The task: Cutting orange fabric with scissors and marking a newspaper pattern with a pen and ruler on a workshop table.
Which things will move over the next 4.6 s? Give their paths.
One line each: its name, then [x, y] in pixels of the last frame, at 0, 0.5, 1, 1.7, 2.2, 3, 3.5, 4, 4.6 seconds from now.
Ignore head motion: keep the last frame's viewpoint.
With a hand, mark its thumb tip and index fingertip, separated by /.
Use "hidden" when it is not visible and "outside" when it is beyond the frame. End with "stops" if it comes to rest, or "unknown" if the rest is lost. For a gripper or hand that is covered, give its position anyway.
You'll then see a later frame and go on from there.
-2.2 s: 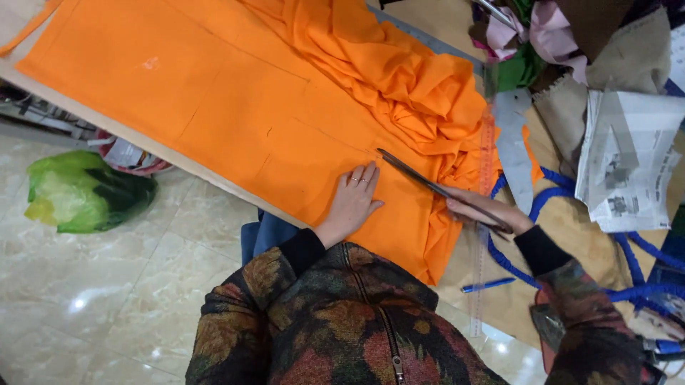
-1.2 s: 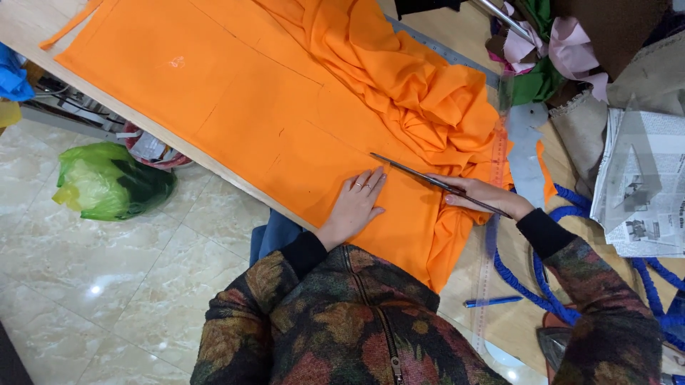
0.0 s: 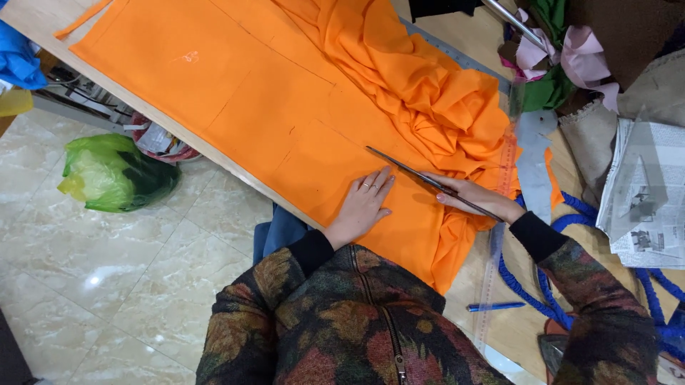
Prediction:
large metal scissors: [435, 184] [433, 183] [426, 180] [417, 179] [412, 179] [393, 175] [385, 175] [377, 175] [362, 169]
left hand: [389, 213]/[392, 179] [389, 213]/[392, 180] [390, 213]/[392, 180] [390, 212]/[392, 180] [389, 217]/[391, 181] [377, 222]/[389, 185] [371, 223]/[384, 187] [363, 221]/[379, 193] [334, 208]/[343, 189]
right hand: [426, 194]/[417, 172] [426, 192]/[417, 173] [416, 189]/[408, 167] [408, 188]/[401, 167] [402, 186]/[397, 168] [380, 180]/[382, 164] [370, 176]/[374, 163] [365, 174]/[370, 163] [352, 168]/[361, 162]

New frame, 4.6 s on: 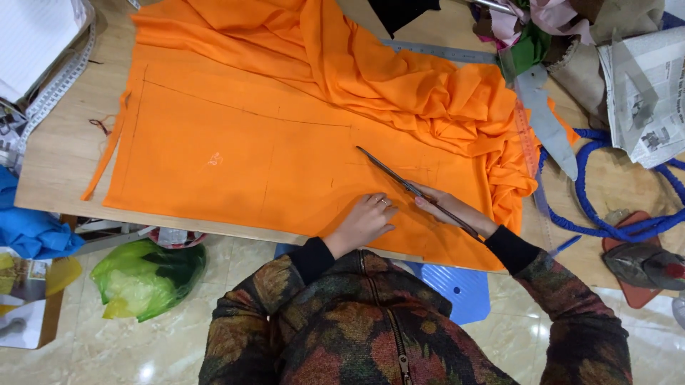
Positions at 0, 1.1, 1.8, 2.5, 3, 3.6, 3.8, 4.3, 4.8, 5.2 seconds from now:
large metal scissors: [415, 191] [395, 195] [379, 196] [367, 192] [361, 188] [356, 180] [356, 177] [359, 180] [366, 183] [391, 172]
left hand: [395, 231]/[395, 211] [377, 235]/[385, 217] [370, 243]/[371, 225] [351, 184]/[348, 173] [348, 186]/[348, 173] [348, 185]/[348, 171] [348, 184]/[347, 172] [348, 184]/[348, 172] [350, 184]/[349, 172] [363, 180]/[362, 157]
right hand: [411, 196]/[406, 183] [393, 197]/[389, 188] [370, 195]/[373, 186] [364, 192]/[366, 183] [359, 188]/[340, 205] [356, 180]/[345, 204] [355, 178]/[343, 196] [361, 179]/[347, 185] [369, 179]/[359, 178] [390, 177]/[382, 188]

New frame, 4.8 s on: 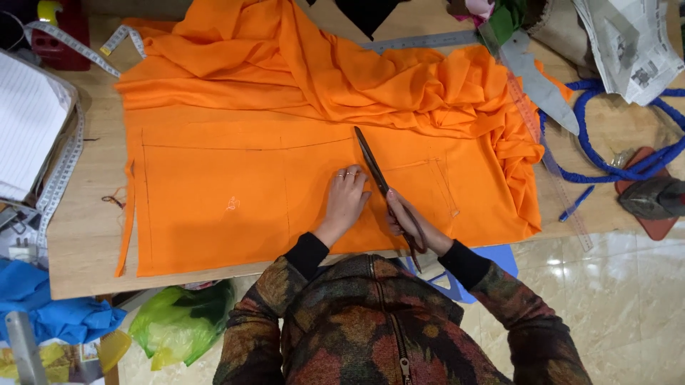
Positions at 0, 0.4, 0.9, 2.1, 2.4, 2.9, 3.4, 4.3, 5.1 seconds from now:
large metal scissors: [385, 190] [409, 175] [428, 136] [412, 113] [412, 113] [397, 117] [390, 119] [374, 128] [355, 130]
left hand: [368, 193]/[365, 182] [380, 186]/[374, 165] [388, 175]/[367, 150] [388, 176]/[368, 150] stops
right hand: [389, 188]/[376, 186] [411, 181]/[402, 191] [432, 139]/[414, 138] [415, 124]/[395, 114] [415, 126]/[395, 113] [402, 127]/[379, 117] [395, 123]/[380, 120] [372, 138]/[357, 128] [356, 138]/[345, 131]

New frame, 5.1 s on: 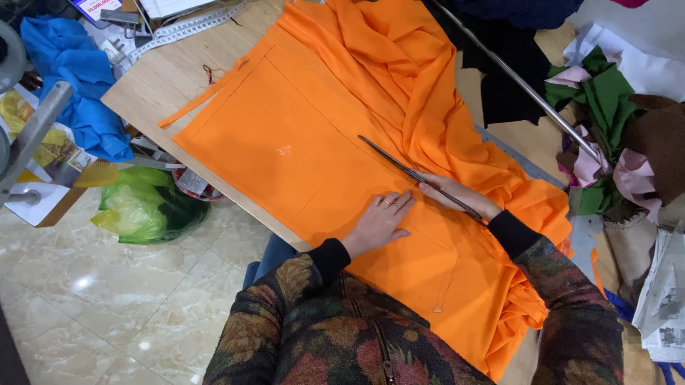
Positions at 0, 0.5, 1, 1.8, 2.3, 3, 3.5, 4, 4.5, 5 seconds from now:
large metal scissors: [421, 179] [409, 173] [399, 167] [395, 164] [388, 162] [380, 154] [378, 151] [375, 146] [370, 144] [357, 128]
left hand: [409, 236]/[414, 200] [408, 236]/[414, 200] [408, 237]/[413, 201] [388, 216]/[392, 197] [375, 208]/[378, 189] [368, 212]/[375, 191] [366, 210]/[374, 186] [356, 193]/[360, 166] [351, 195]/[358, 168] [349, 194]/[358, 168]
right hand: [418, 184]/[412, 173] [404, 178]/[400, 164] [390, 173]/[388, 157] [390, 170]/[387, 158] [376, 162]/[377, 153] [370, 155]/[369, 145] [363, 148]/[362, 141] [361, 145]/[360, 137] [359, 144]/[358, 137] [344, 128]/[347, 121]

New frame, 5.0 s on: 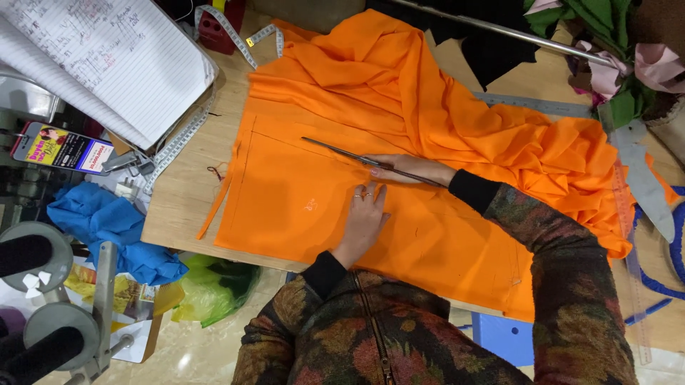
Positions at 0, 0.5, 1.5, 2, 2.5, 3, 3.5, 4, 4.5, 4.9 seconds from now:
large metal scissors: [371, 161] [363, 159] [341, 151] [335, 147] [328, 144] [316, 140] [312, 138] [316, 140] [447, 242] [530, 286]
left hand: [386, 214]/[384, 188] [386, 215]/[384, 187] [384, 215]/[382, 188] [384, 215]/[382, 187] [384, 215]/[382, 188] [384, 214]/[383, 187] [384, 215]/[383, 188] [384, 214]/[383, 188] [398, 224]/[395, 193] [458, 270]/[466, 238]
right hand: [362, 172]/[357, 156] [354, 170]/[350, 152] [331, 159]/[330, 144] [321, 156]/[321, 141] [312, 151]/[313, 140] [299, 148]/[302, 136] [297, 149]/[300, 134] [302, 149]/[302, 135] [437, 259]/[439, 227] [520, 293]/[529, 275]

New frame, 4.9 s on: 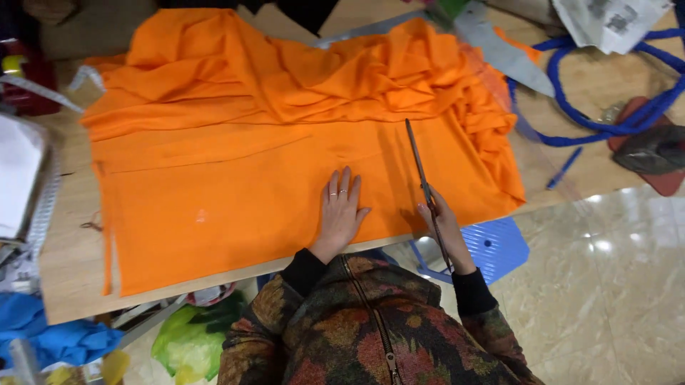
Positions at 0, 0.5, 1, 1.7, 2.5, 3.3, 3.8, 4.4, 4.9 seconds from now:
large metal scissors: [427, 192] [561, 150] [567, 97] [555, 110] [573, 102] stops
large bunched orange fabric: [316, 83] [316, 83] [316, 83] [316, 83] [316, 83] [316, 83] [316, 83] [316, 83] [328, 24]
orange fabric pattern piece: [264, 210] [264, 210] [264, 210] [261, 212] [329, 200] [361, 194] [414, 195] [580, 77] [580, 77]
left hand: [369, 211]/[359, 178] [421, 217]/[407, 188] [367, 244]/[367, 230] [88, 286]/[82, 292] [330, 224]/[325, 205] [340, 190]/[319, 169] [409, 176]/[408, 149] [207, 139]/[153, 142] outside
right hand: [415, 204]/[426, 184] [516, 163]/[536, 142] [544, 115]/[564, 90] [559, 130]/[575, 113] [425, 193]/[441, 170] [400, 186]/[416, 163] [405, 172]/[402, 161] [461, 181]/[489, 144] outside

